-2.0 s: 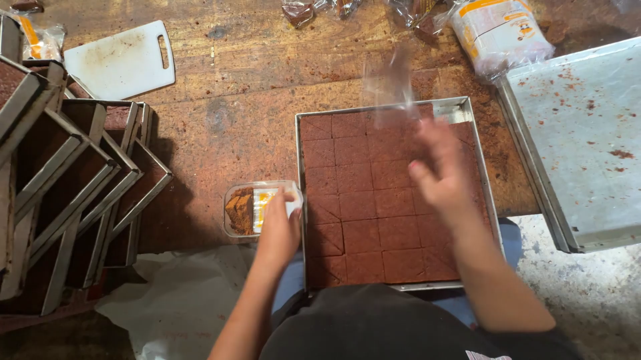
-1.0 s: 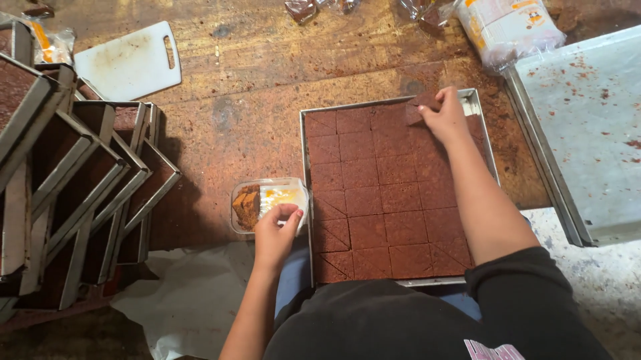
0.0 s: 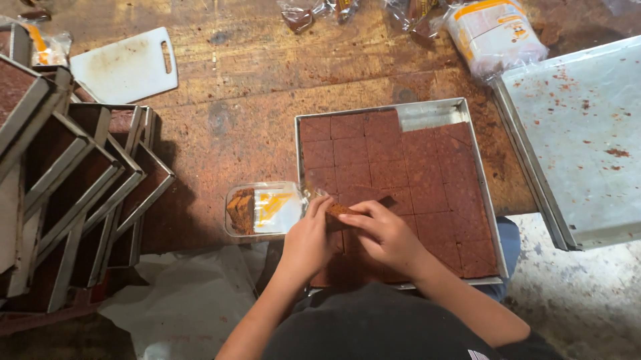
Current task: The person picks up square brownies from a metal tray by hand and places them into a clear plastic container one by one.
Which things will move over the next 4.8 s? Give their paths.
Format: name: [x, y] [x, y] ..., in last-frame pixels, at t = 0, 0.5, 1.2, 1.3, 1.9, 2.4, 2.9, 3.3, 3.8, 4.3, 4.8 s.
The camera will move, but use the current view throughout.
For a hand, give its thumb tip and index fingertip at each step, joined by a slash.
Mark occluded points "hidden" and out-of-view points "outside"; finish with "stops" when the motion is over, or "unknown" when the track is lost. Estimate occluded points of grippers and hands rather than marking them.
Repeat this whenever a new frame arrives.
triangular brownie piece: [385, 201] [385, 201] [385, 201] [363, 207] [363, 206] [304, 214] hidden hidden hidden hidden hidden
triangular brownie piece: [387, 117] [387, 117] [387, 117] [387, 117] [387, 117] [387, 117] [387, 117] [385, 116] [374, 135] [336, 209] [332, 193]
triangular brownie piece: [376, 127] [376, 127] [376, 127] [376, 127] [376, 127] [376, 127] [376, 127] [375, 128] [383, 177] stops
clear plastic wrapper: hidden hidden hidden hidden hidden hidden hidden hidden [280, 205] [319, 184] [334, 186]
left hand: [331, 238]/[330, 202] [335, 234]/[337, 203] [298, 206]/[297, 207] [289, 213]/[290, 208] [284, 218]/[285, 216] [316, 234]/[326, 202] [295, 220]/[293, 211] [287, 218]/[288, 210] [285, 216]/[282, 211] [326, 217]/[337, 187] [356, 238]/[368, 217]
right hand: [358, 228]/[341, 220] [358, 236]/[336, 226] [363, 204]/[371, 162] [366, 226]/[361, 202] [372, 214]/[365, 201] [344, 235]/[320, 224] [420, 124]/[424, 107] [380, 130]/[395, 129] [385, 146]/[394, 142] [360, 218]/[347, 215] [364, 205]/[360, 183]

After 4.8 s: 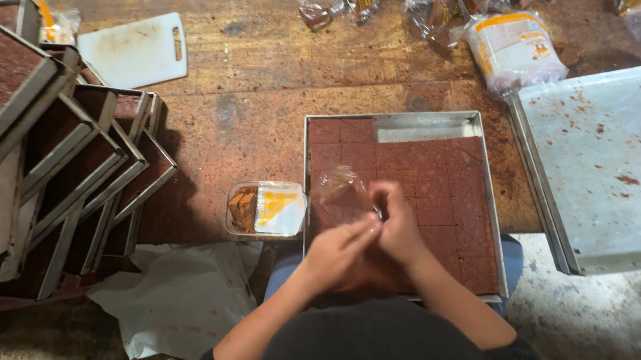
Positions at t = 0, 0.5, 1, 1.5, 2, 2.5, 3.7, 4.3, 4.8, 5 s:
triangular brownie piece: [390, 186] [390, 186] [391, 237] [385, 242] [392, 233] [331, 219] hidden hidden hidden hidden
triangular brownie piece: [364, 127] [364, 127] [364, 127] [364, 127] [364, 127] [364, 127] [355, 120] [372, 193] [309, 195] [353, 177]
triangular brownie piece: [352, 135] [352, 135] [352, 135] [352, 135] [352, 135] [352, 135] [342, 127] [350, 225] stops
clear plastic wrapper: hidden hidden hidden [277, 204] [265, 210] [318, 197] hidden hidden hidden hidden
clear plastic wrapper: hidden hidden hidden hidden hidden hidden hidden [284, 203] [313, 198] [353, 186]
left hand: [360, 247]/[376, 228] [313, 217]/[305, 214] [278, 219]/[281, 214] [275, 214]/[271, 207] [265, 221]/[260, 217] [321, 232]/[336, 199] [289, 219]/[290, 215] [294, 208]/[285, 209] [325, 242]/[341, 217] [304, 207]/[300, 195]
right hand: [371, 214]/[370, 192] [373, 213]/[361, 193] [392, 244]/[396, 232] [389, 245]/[393, 231] [397, 235]/[404, 224] [363, 242]/[338, 223] [346, 125]/[365, 118] [373, 200]/[384, 188] [332, 217]/[338, 209] [373, 190]/[361, 178]

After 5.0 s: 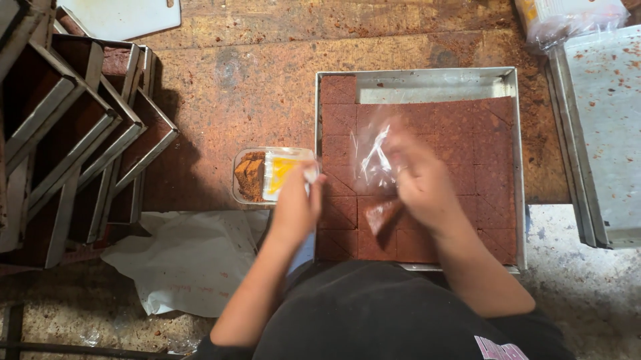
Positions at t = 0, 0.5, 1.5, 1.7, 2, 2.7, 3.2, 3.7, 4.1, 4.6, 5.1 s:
triangular brownie piece: [384, 215] [382, 195] [406, 95] hidden hidden hidden hidden hidden hidden hidden hidden
triangular brownie piece: [344, 85] [344, 85] [344, 85] [344, 85] [340, 80] [352, 170] hidden hidden hidden hidden hidden
triangular brownie piece: [332, 95] [332, 95] [332, 95] [332, 95] [331, 89] [377, 161] [377, 161] [351, 168] [355, 171] [322, 188] hidden
clear plastic wrapper: hidden [300, 173] [391, 106] hidden hidden hidden hidden hidden hidden hidden hidden
clear plastic wrapper: hidden hidden hidden hidden hidden hidden hidden [303, 174] [303, 177] [319, 179] [326, 157]
left hand: [319, 177]/[315, 164] [297, 178]/[304, 173] [326, 175]/[317, 161] [321, 183]/[311, 184] [293, 185]/[294, 184] [340, 195]/[349, 157] [310, 190]/[312, 175] [305, 174]/[301, 170] [295, 171]/[295, 168] [317, 198]/[330, 177] [341, 203]/[352, 176]
right hand: [398, 160]/[385, 146] [389, 210]/[376, 185] [393, 114]/[389, 83] [369, 81]/[374, 87] [332, 94]/[348, 94] [375, 198]/[355, 179] [421, 134]/[424, 115] [356, 178]/[352, 158] [358, 182]/[358, 160] [344, 204]/[328, 190] [356, 197]/[350, 184]

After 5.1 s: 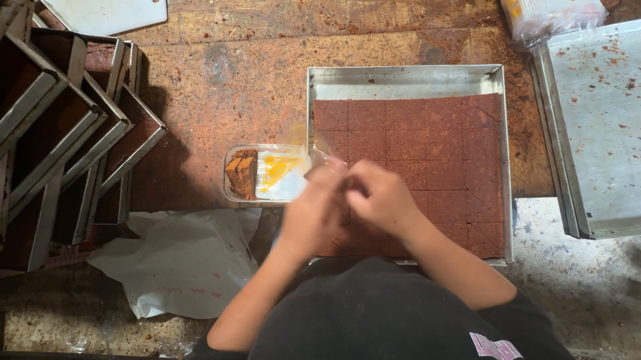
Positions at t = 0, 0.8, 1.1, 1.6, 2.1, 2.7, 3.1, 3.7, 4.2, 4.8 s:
triangular brownie piece: [337, 110] [337, 110] [336, 111] [308, 172] hidden hidden hidden hidden hidden hidden
triangular brownie piece: [324, 121] [324, 121] [324, 121] [324, 121] [324, 121] [371, 169] [379, 183] [356, 190] [373, 138] hidden
triangular brownie piece: [337, 140] [337, 140] [337, 140] [337, 140] [337, 140] [337, 140] [337, 140] [337, 140] [337, 140] [325, 160]
clear plastic wrapper: hidden hidden hidden hidden hidden [299, 176] [299, 172] [301, 169] [369, 158] hidden
left hand: [334, 198]/[345, 171] [302, 179]/[294, 178] [310, 182]/[306, 177] [307, 188]/[315, 148] [305, 186]/[303, 184] [294, 175]/[301, 181] [306, 191]/[306, 185] [304, 197]/[315, 169] [313, 178]/[322, 171] [300, 189]/[301, 181]
right hand: [349, 192]/[343, 179] [333, 119]/[335, 113] [330, 124]/[345, 105] [346, 196]/[314, 173] [371, 55]/[366, 43] [350, 178]/[369, 157] [360, 186]/[373, 173] [354, 199]/[356, 175] [392, 154]/[372, 127] [340, 168]/[331, 151]

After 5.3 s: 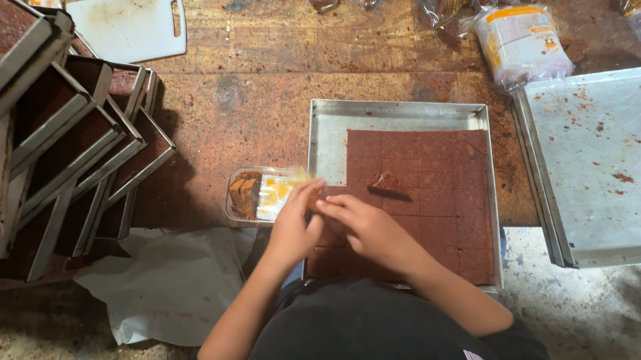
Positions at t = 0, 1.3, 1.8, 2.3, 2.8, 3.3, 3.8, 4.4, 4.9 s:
triangular brownie piece: [387, 186] [318, 173] hidden hidden hidden hidden hidden hidden hidden
triangular brownie piece: [335, 195] [335, 195] [335, 195] [344, 181] [319, 202] hidden hidden hidden hidden
triangular brownie piece: [324, 206] [324, 206] [324, 206] [324, 206] [321, 207] [318, 208] [341, 183] [322, 200] hidden
clear plastic wrapper: hidden hidden [299, 189] [299, 193] [328, 201] hidden hidden hidden hidden
clear plastic wrapper: hidden hidden hidden hidden hidden [302, 199] [298, 196] [301, 179] hidden
left hand: [315, 216]/[323, 182] [325, 219]/[341, 187] [312, 207]/[305, 207] [299, 213]/[314, 194] [337, 238]/[360, 224] [303, 200]/[304, 197] [298, 194]/[292, 188] [310, 221]/[329, 191] [313, 207]/[305, 206]
right hand: [351, 229]/[320, 210] [345, 199]/[348, 170] [414, 127]/[427, 111] [345, 194]/[354, 161] [356, 201]/[344, 192] [322, 216]/[310, 195] [356, 185]/[351, 169] [334, 211]/[326, 194] [351, 194]/[352, 166]

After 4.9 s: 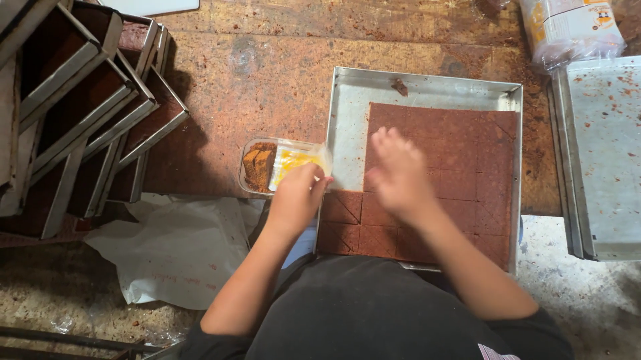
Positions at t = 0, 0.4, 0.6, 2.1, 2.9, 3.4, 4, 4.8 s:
triangular brownie piece: [350, 202] [371, 166] [370, 160] [396, 170] hidden hidden hidden hidden
clear plastic wrapper: [314, 166] [311, 167] [314, 171] [394, 173] hidden hidden hidden hidden
left hand: [329, 179]/[321, 178] [310, 170]/[306, 161] [318, 167]/[321, 168] [329, 185]/[341, 167] [316, 183]/[322, 175] [317, 181]/[323, 176] [311, 175]/[310, 172] [310, 176]/[306, 173]
right hand: [372, 167]/[374, 137] [367, 179]/[375, 156] [380, 168]/[381, 152] [414, 182]/[388, 168] [339, 224]/[335, 205] [340, 221]/[334, 205] stops

